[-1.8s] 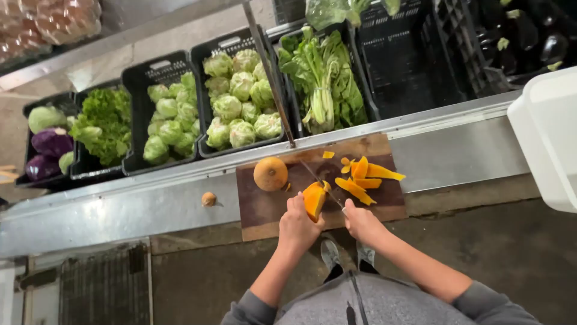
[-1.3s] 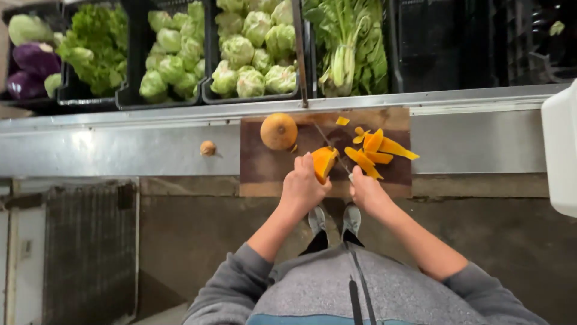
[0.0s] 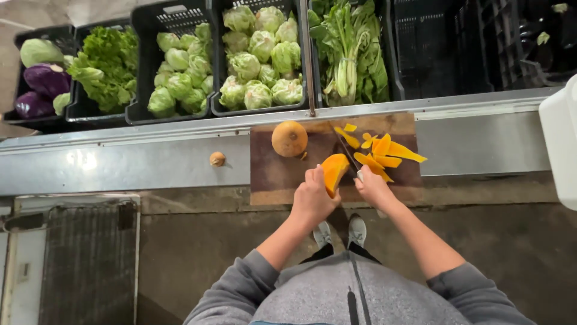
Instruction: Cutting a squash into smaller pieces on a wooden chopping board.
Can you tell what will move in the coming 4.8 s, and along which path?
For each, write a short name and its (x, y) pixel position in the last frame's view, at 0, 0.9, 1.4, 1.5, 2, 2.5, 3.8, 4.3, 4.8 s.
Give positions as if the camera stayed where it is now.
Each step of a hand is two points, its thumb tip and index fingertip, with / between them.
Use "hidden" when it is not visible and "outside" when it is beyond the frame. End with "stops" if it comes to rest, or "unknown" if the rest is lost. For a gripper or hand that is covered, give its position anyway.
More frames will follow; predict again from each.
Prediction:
large kitchen knife with white handle: (353, 164) (346, 191) (346, 189) (345, 187) (341, 182) (338, 169) (341, 195) (344, 190) (344, 185)
left hand: (337, 191)/(319, 165) (338, 189)/(327, 168) (342, 191)/(332, 169) (341, 188)/(332, 171) (342, 185)/(332, 169) (341, 183)/(330, 172) (326, 187)/(320, 166) (331, 191)/(323, 169) (333, 191)/(324, 168)
right hand: (355, 179)/(363, 174) (354, 214)/(363, 209) (353, 210)/(360, 204) (351, 208)/(358, 204) (350, 211)/(356, 203) (348, 192)/(353, 187) (347, 216)/(355, 212) (347, 214)/(356, 210) (348, 207)/(353, 202)

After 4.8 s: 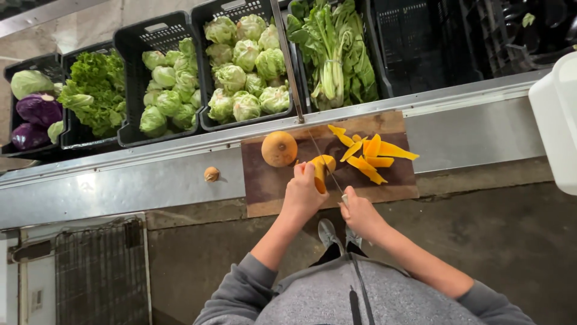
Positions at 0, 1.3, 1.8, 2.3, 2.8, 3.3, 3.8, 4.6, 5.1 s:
large kitchen knife with white handle: (335, 181) (334, 174) (336, 176) (331, 172) (334, 174) (347, 179) (329, 193) (328, 195) (328, 190)
long butternut squash neck piece: (321, 171) (322, 165) (323, 165) (326, 174) (323, 174) (312, 179) stops
left hand: (324, 189)/(312, 167) (328, 179)/(316, 160) (328, 180)/(315, 158) (333, 184)/(320, 166) (328, 185)/(316, 166) (322, 201)/(309, 162) (309, 195)/(302, 163) (309, 193)/(302, 172) (312, 194)/(304, 173)
right hand: (342, 203)/(347, 198) (346, 199)/(350, 190) (345, 197)/(350, 192) (338, 188)/(343, 182) (338, 188)/(344, 182) (347, 195)/(355, 198) (338, 213)/(346, 207) (338, 218)/(345, 213) (337, 211)/(341, 206)

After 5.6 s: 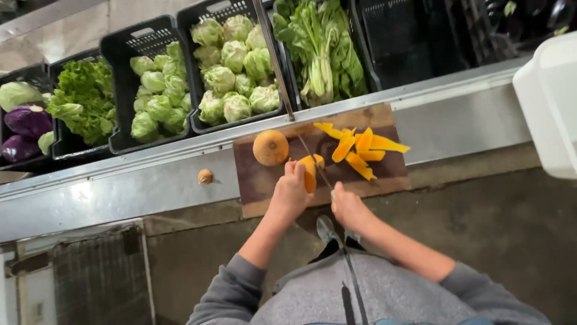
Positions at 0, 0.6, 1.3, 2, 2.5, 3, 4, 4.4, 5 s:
large kitchen knife with white handle: (325, 179) (324, 173) (322, 169) (352, 164) (358, 159) (347, 160) (359, 138) (355, 157) (356, 165)
long butternut squash neck piece: (309, 171) (309, 173) (311, 172) (290, 193) (298, 188) (308, 181) (314, 168) (326, 167) (318, 185)
left hand: (312, 193)/(303, 170) (310, 192)/(302, 169) (314, 191)/(308, 166) (276, 217)/(260, 190) (278, 208)/(266, 174) (285, 194)/(280, 158) (303, 173)/(288, 144) (310, 151)/(304, 133) (328, 190)/(327, 184)
right hand: (334, 199)/(337, 191) (332, 190)/(337, 183) (327, 183)/(334, 178) (356, 175)/(353, 179) (363, 171)/(356, 172) (353, 188)/(347, 166) (359, 146)/(374, 148) (361, 158)/(341, 161) (351, 182)/(356, 167)

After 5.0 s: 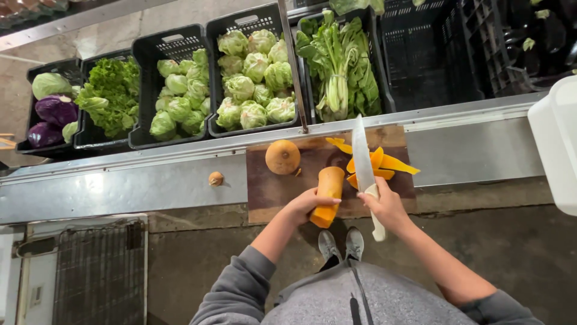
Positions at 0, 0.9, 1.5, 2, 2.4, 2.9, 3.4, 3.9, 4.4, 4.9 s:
large kitchen knife with white handle: (367, 179) (354, 197) (348, 206) (345, 200) (348, 188) (345, 197) (351, 198) (353, 187) (346, 187) (357, 176)
long butternut squash neck piece: (327, 195) (330, 185) (330, 183) (330, 181) (334, 185) (335, 181) (336, 185) stops
left hand: (337, 201)/(336, 195) (333, 205)/(320, 171) (327, 208)/(311, 192) (329, 203)/(317, 187) (330, 205)/(318, 195) (332, 202)/(324, 190) (332, 203)/(320, 192) (330, 209)/(318, 199) (332, 204)/(319, 195) (327, 208)/(317, 194)
right hand: (361, 195)/(366, 181) (365, 216)/(366, 204) (373, 235)/(368, 216) (366, 226)/(363, 216) (369, 210)/(365, 201) (364, 223)/(362, 216) (372, 223)/(367, 213) (363, 205)/(364, 199) (363, 208)/(361, 200) (359, 191)/(363, 181)

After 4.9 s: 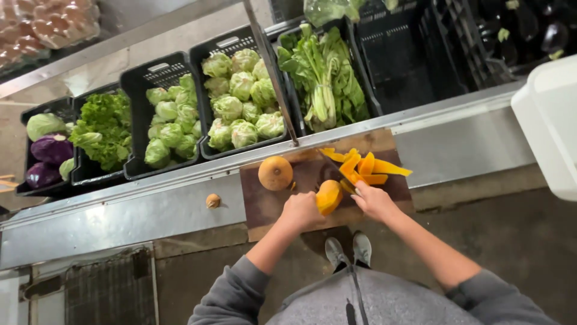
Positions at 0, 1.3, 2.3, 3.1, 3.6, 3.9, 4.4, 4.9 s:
large kitchen knife with white handle: (350, 182) (353, 190) (342, 194) (342, 196) (349, 195) (353, 203) (349, 207) (352, 219)
long butternut squash neck piece: (327, 197) (316, 201) (328, 204) (328, 197) (330, 196) (322, 185) (324, 197) (326, 193)
left hand: (323, 218)/(312, 205) (314, 224)/(302, 210) (325, 223)/(314, 215) (334, 212)/(317, 199) (319, 199)/(318, 192) (321, 209)/(311, 186) (330, 225)/(309, 199) (338, 220)/(315, 206)
right hand: (353, 196)/(357, 186) (360, 206)/(365, 197) (361, 205)/(356, 199) (353, 211)/(355, 206) (356, 212)/(360, 202) (358, 217)/(362, 206) (366, 226)/(368, 221) (376, 233)/(371, 227)

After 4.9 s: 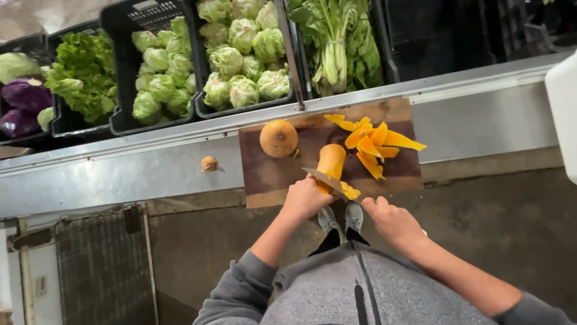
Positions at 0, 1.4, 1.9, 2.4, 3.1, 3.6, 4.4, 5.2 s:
large kitchen knife with white handle: (353, 196) (362, 182) (370, 182) (356, 172) (352, 169) (351, 172) (349, 175) (358, 171)
left hand: (340, 196)/(316, 180) (338, 195)/(320, 166) (341, 197)/(325, 176) (340, 197)/(320, 181) (334, 147)/(326, 148) (335, 151)/(328, 150) (326, 153)/(314, 151) (327, 162)/(327, 138)
right hand: (378, 212)/(373, 205) (381, 197)/(378, 190) (391, 198)/(387, 191) (375, 188)/(371, 181) (363, 186)/(365, 182) (356, 188)/(361, 183) (352, 194)/(358, 186) (361, 189)/(371, 186)

